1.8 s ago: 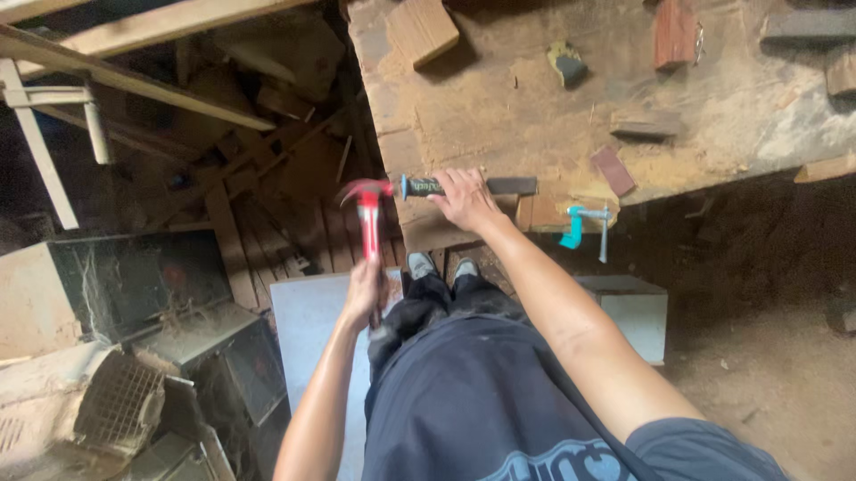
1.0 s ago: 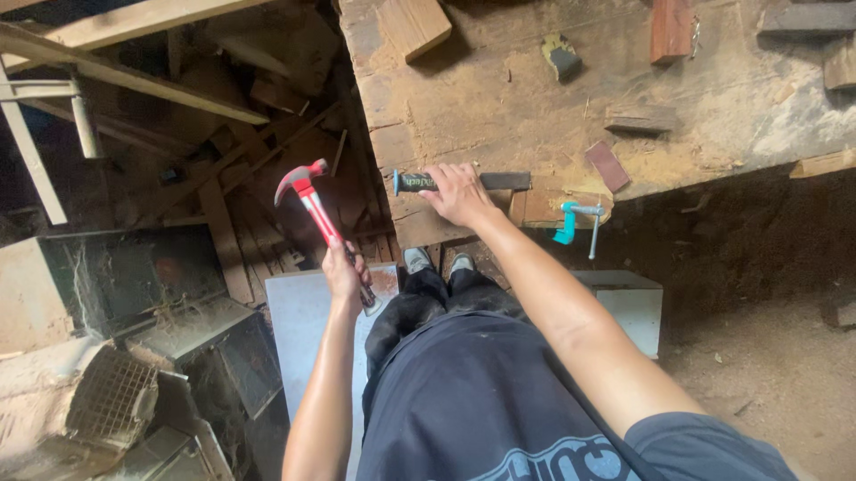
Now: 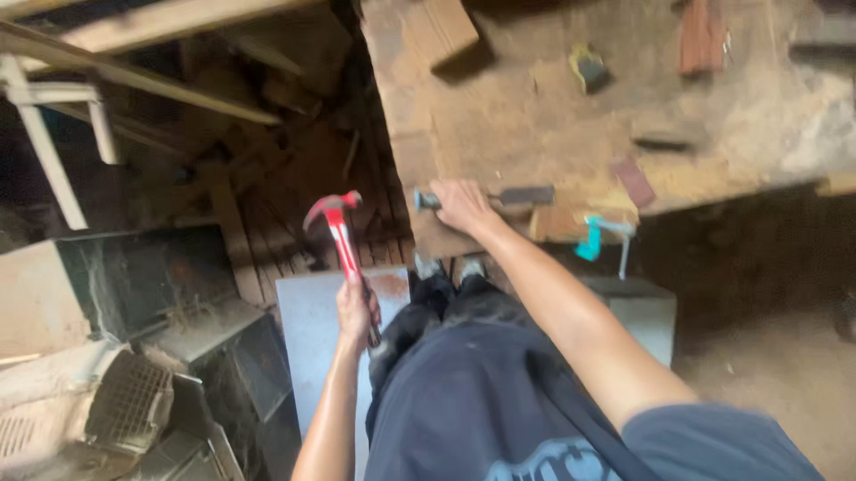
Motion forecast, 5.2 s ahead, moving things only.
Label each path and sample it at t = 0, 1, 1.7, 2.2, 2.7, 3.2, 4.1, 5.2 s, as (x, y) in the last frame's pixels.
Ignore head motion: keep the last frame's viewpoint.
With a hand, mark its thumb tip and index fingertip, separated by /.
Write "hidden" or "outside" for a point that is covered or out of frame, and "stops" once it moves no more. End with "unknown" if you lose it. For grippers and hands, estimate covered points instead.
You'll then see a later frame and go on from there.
red claw hammer: (348, 259) (349, 232) (381, 235) (400, 256) (406, 256) stops
black chisel with blue cap: (484, 198) (474, 183) (457, 155) (455, 146) (449, 174) (449, 171) (438, 198) (439, 175)
left hand: (352, 267)/(369, 284) (352, 250)/(368, 264) (386, 249)/(403, 262) (406, 265)/(426, 273) stops
right hand: (441, 205)/(440, 191) (431, 183)/(432, 172) (409, 144)/(409, 132) (415, 128)/(410, 112) (405, 172)/(395, 150) (394, 166)/(389, 151) (388, 214)/(373, 195) (397, 166)/(390, 155)

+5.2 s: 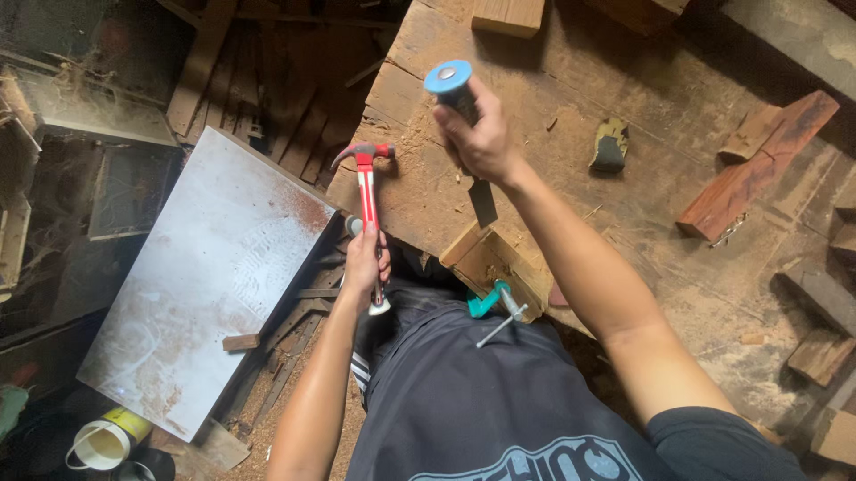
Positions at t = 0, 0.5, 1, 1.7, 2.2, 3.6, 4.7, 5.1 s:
red claw hammer: (369, 216) (368, 217) (374, 215) (378, 216) (377, 215) (359, 210) (306, 141) (295, 135)
black chisel with blue cap: (469, 154) (451, 165) (445, 171) (446, 175) (454, 167) (444, 175) stops
left hand: (371, 223)/(383, 244) (369, 224)/(383, 245) (374, 225)/(390, 246) (379, 225)/(393, 237) (378, 224)/(392, 236) (372, 217)/(368, 227) (307, 159)/(304, 163) (300, 155)/(298, 154)
right hand: (441, 113)/(436, 101) (402, 127)/(407, 117) (391, 129)/(400, 128) (392, 134)/(405, 130) (401, 121)/(408, 116) (389, 140)/(402, 135) (393, 152)/(405, 135) (392, 152)/(401, 131)

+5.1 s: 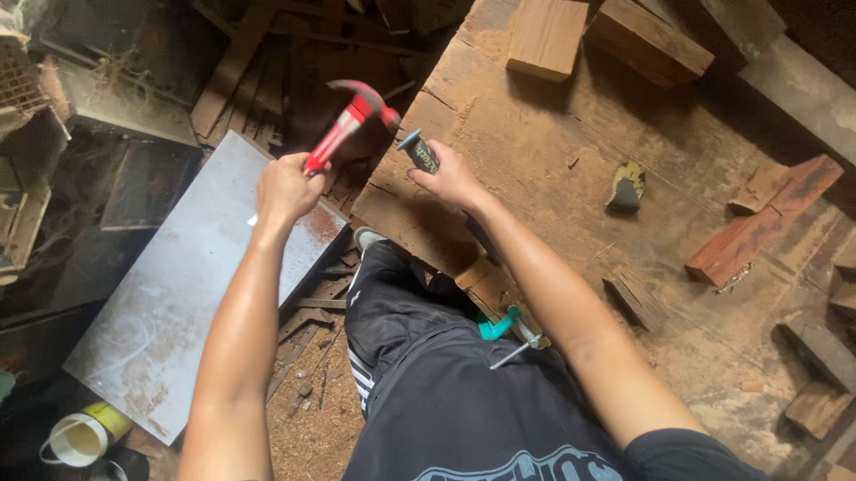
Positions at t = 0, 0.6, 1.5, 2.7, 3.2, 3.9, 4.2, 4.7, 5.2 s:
red claw hammer: (325, 150) (330, 162) (329, 147) (313, 144) (318, 156) (299, 119) (303, 121) (317, 149) (307, 136)
left hand: (327, 169)/(325, 167) (327, 175)/(325, 174) (328, 166)/(323, 166) (315, 171)/(315, 163) (315, 183)/(317, 179) (301, 144)/(303, 143) (304, 146)/(305, 146) (308, 173)/(315, 166) (312, 153)/(314, 147)
right hand: (412, 176)/(423, 157) (414, 177)/(426, 160) (417, 179)/(428, 166) (417, 180)/(426, 159) (418, 179)/(429, 166) (415, 182)/(423, 165) (416, 184)/(423, 166) (416, 185)/(424, 171) (418, 188)/(428, 177)

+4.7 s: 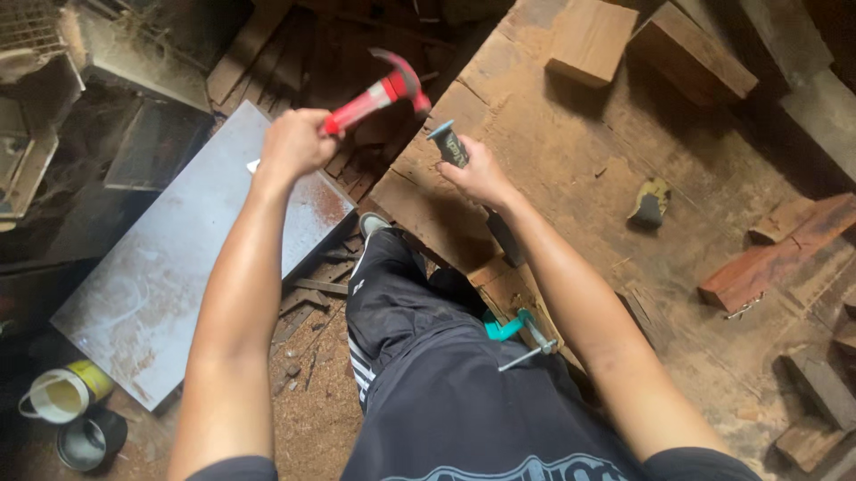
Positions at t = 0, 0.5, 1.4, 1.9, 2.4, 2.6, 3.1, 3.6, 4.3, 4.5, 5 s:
red claw hammer: (345, 116) (336, 101) (348, 121) (337, 97) (345, 110) (347, 122) (346, 128) (339, 119) (345, 111) (341, 109) (356, 126)
left hand: (333, 139)/(341, 134) (340, 119)/(341, 114) (340, 132)/(347, 126) (333, 120)/(334, 114) (331, 131)/(340, 128) (332, 138)/(339, 131) (347, 149)/(349, 143) (336, 140)/(339, 136) (336, 134)/(342, 130) (339, 136)/(338, 132) (336, 151)/(340, 144)

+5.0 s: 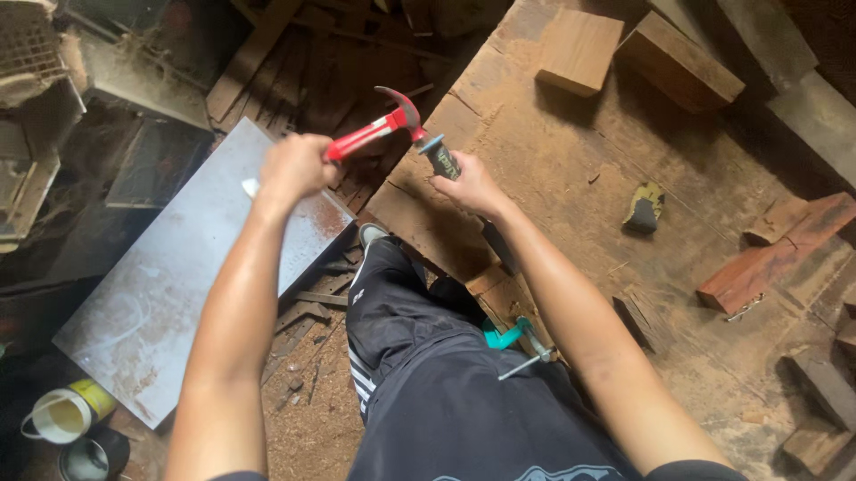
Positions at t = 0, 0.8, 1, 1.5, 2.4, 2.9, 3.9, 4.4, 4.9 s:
red claw hammer: (346, 144) (332, 127) (345, 147) (343, 133) (362, 182) (381, 207) (378, 202) (387, 201) (388, 205)
black chisel with blue cap: (473, 208) (473, 210) (477, 209) (476, 207) (474, 204) (473, 208) (531, 199) (538, 193) (513, 195)
left hand: (327, 170)/(331, 162) (323, 155)/(328, 148) (330, 169)/(335, 165) (339, 159)/(343, 154) (367, 202)/(363, 195) (390, 223)/(379, 231) (388, 218)/(377, 224) (394, 219)/(384, 222) (398, 222)/(388, 225)
right hand: (435, 181)/(442, 173) (434, 180)/(439, 172) (435, 181)/(441, 173) (438, 181)/(443, 175) (430, 178)/(441, 170) (434, 182)/(444, 171) (508, 144)/(521, 151) (517, 140)/(529, 148) (487, 147)/(503, 150)

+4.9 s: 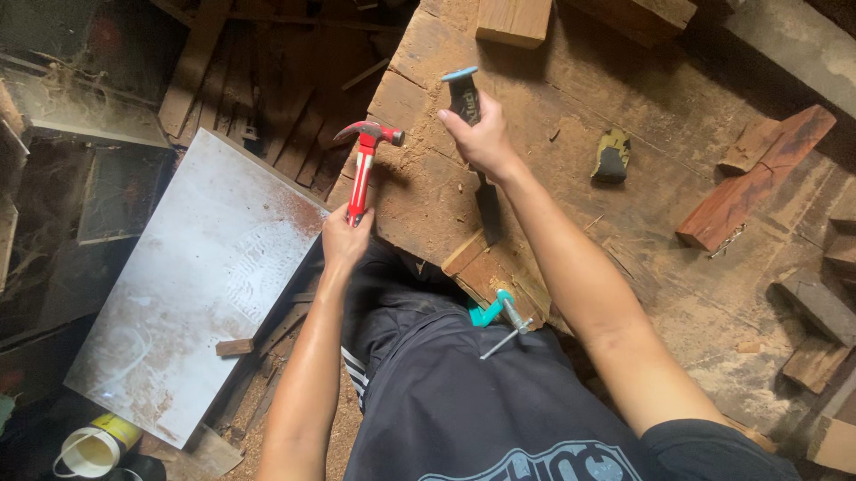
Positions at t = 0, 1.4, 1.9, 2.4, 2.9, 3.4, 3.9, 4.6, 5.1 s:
red claw hammer: (358, 195) (304, 173) (294, 139) (284, 122) (304, 137) (298, 133) (297, 122) (265, 112) (298, 128)
black chisel with blue cap: (477, 160) (439, 183) stops
left hand: (372, 210)/(363, 215) (311, 196)/(307, 200) (297, 166)/(296, 160) (277, 150)/(282, 150) (295, 159)/(297, 155) (289, 160)/(296, 160) (290, 146)/(293, 141) (267, 141)/(268, 138) (289, 154)/(290, 152)
right hand: (441, 115)/(458, 115) (389, 161)/(405, 151) stops

